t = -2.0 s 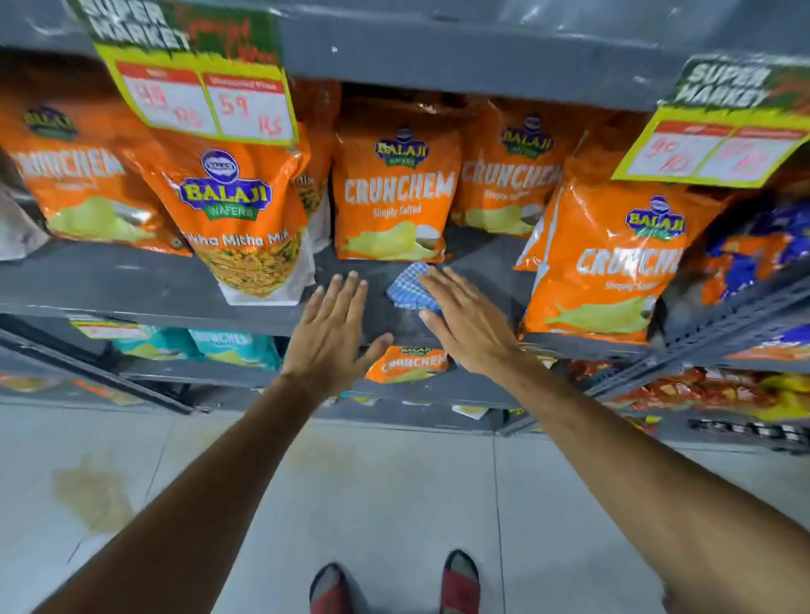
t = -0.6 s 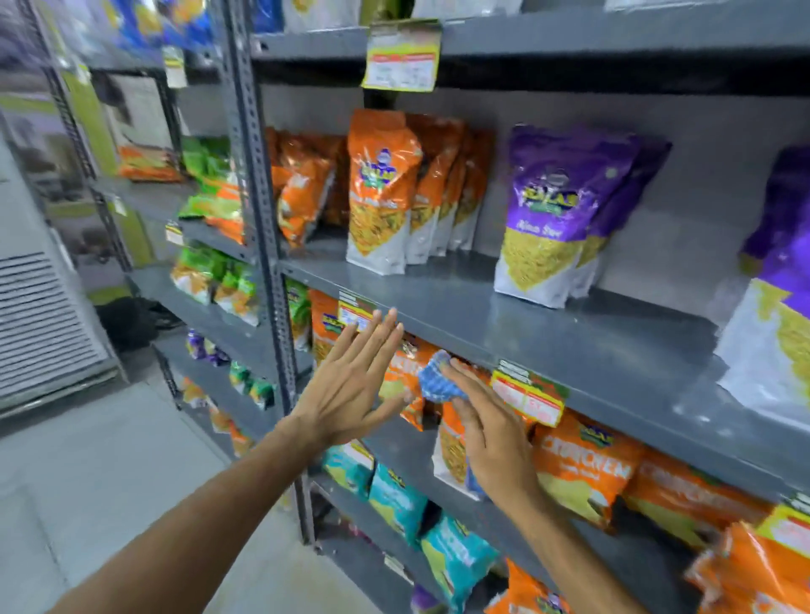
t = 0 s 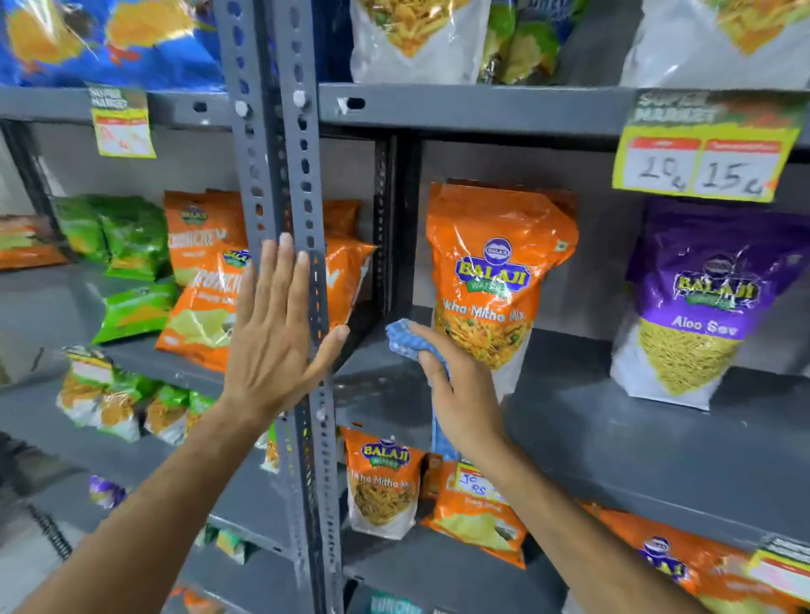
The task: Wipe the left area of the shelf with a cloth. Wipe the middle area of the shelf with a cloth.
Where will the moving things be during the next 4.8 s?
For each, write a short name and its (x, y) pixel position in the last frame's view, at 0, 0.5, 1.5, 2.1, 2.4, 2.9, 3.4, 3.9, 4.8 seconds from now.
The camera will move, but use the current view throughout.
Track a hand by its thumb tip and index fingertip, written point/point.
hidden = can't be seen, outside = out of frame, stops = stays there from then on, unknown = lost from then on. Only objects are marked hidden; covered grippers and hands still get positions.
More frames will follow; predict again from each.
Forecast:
blue checkered cloth: (409, 341) (388, 323) (378, 391) (414, 349) (426, 397) (345, 386) (425, 415) (463, 437) (535, 339)
left hand: (339, 317)/(294, 251) (339, 301)/(306, 244) (338, 303)/(306, 245) (340, 308)/(307, 248) (338, 303)/(306, 246) (338, 302)/(306, 244) (403, 402)/(397, 344) (458, 446)/(407, 375) (458, 443)/(409, 368)
right hand: (426, 352)/(411, 324) (398, 289)/(397, 284) (371, 333)/(360, 326) (369, 332)/(366, 340) (362, 383)/(332, 366) (368, 386)/(332, 369) (448, 421)/(422, 393) (502, 449)/(461, 415) (555, 347)/(530, 333)

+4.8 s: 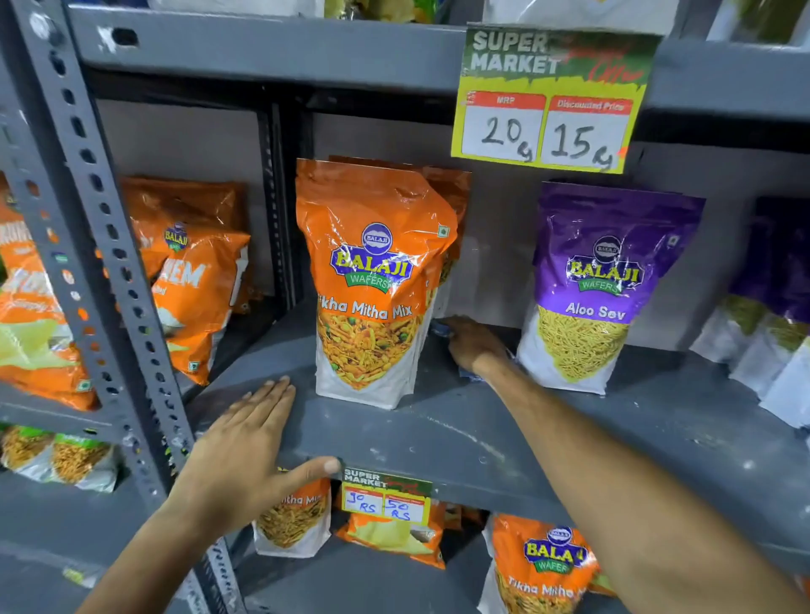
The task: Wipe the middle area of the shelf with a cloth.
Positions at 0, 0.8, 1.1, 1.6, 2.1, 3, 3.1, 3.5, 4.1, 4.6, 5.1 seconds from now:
blue checkered cloth: (443, 330) (470, 399) (490, 406) (509, 425) (440, 437) (499, 405) (461, 411) (474, 420) (726, 436) (693, 424) (641, 471)
left hand: (332, 461)/(290, 375) (331, 461)/(290, 375) (332, 460)/(290, 376) (333, 461)/(289, 376) (333, 461)/(290, 379) (334, 460)/(291, 380) (336, 463)/(292, 383) (446, 510)/(415, 406) (587, 521)/(535, 400) (587, 520)/(536, 404) (592, 526)/(533, 409)
right hand: (462, 338)/(439, 325) (453, 363)/(421, 344) (468, 370)/(438, 363) (478, 388)/(445, 383) (454, 433)/(423, 422) (516, 407)/(493, 389) (481, 414)/(457, 395) (492, 428)/(468, 406) (715, 379)/(690, 361) (662, 380)/(644, 372) (665, 478)/(624, 452)

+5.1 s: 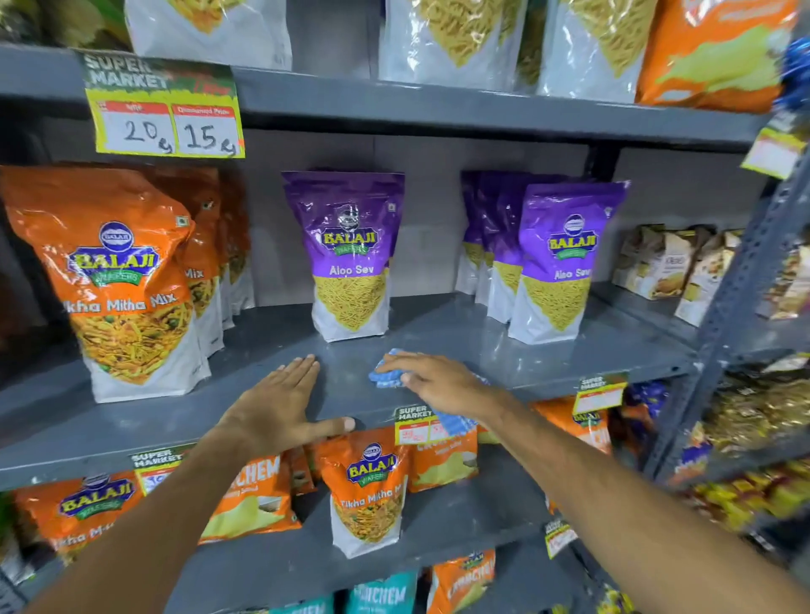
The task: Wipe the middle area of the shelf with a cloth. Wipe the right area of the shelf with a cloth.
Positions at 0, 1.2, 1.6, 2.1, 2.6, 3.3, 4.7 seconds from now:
blue checkered cloth: (392, 376) (425, 324) (422, 340) (433, 364) (391, 377) (401, 370) (595, 349)
left hand: (351, 422)/(317, 357) (349, 419)/(319, 351) (350, 419)/(319, 353) (350, 420)/(317, 354) (351, 420)/(318, 354) (372, 423)/(343, 352) (531, 391)/(475, 336)
right hand: (407, 376)/(381, 367) (409, 302)/(398, 296) (411, 318)/(404, 312) (414, 332)/(395, 323) (407, 379)/(383, 365) (413, 367)/(396, 353) (605, 348)/(585, 336)

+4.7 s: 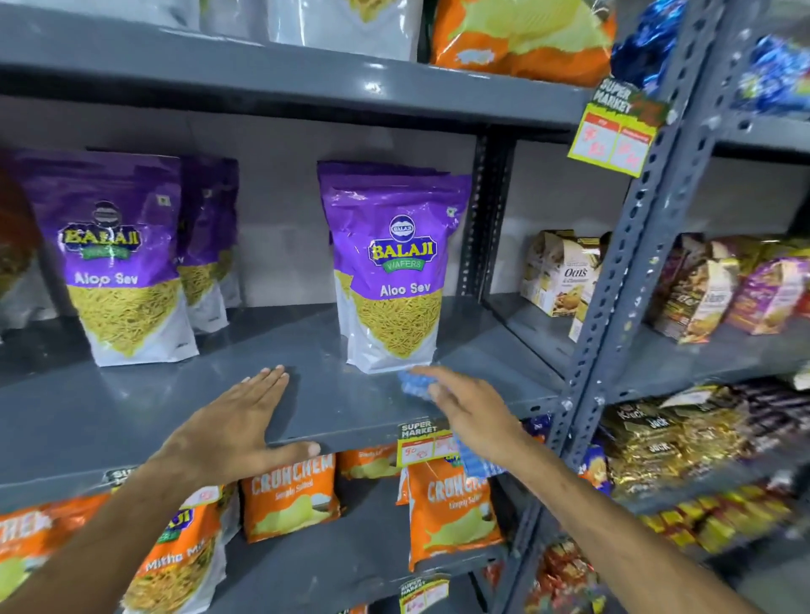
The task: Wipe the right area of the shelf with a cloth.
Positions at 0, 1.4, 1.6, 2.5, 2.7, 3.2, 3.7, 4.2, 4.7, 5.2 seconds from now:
blue checkered cloth: (421, 386) (479, 367) (488, 392) (451, 454) (459, 384) (315, 416) (295, 357) (287, 342) (218, 393) (226, 471)
left hand: (314, 446)/(288, 364) (315, 443)/(289, 364) (315, 443)/(287, 365) (315, 444)/(288, 364) (285, 449)/(259, 364) (225, 455)/(196, 370) (223, 453)/(196, 365) (226, 458)/(198, 369) (231, 462)/(192, 385) (252, 543)/(181, 458)
right hand: (433, 386)/(412, 370) (449, 335)/(432, 320) (467, 351)/(449, 343) (434, 386)/(408, 363) (476, 406)/(460, 375) (318, 365)/(300, 332) (298, 323)/(300, 312) (277, 318)/(272, 308) (235, 392)/(211, 374) (265, 487)/(216, 466)

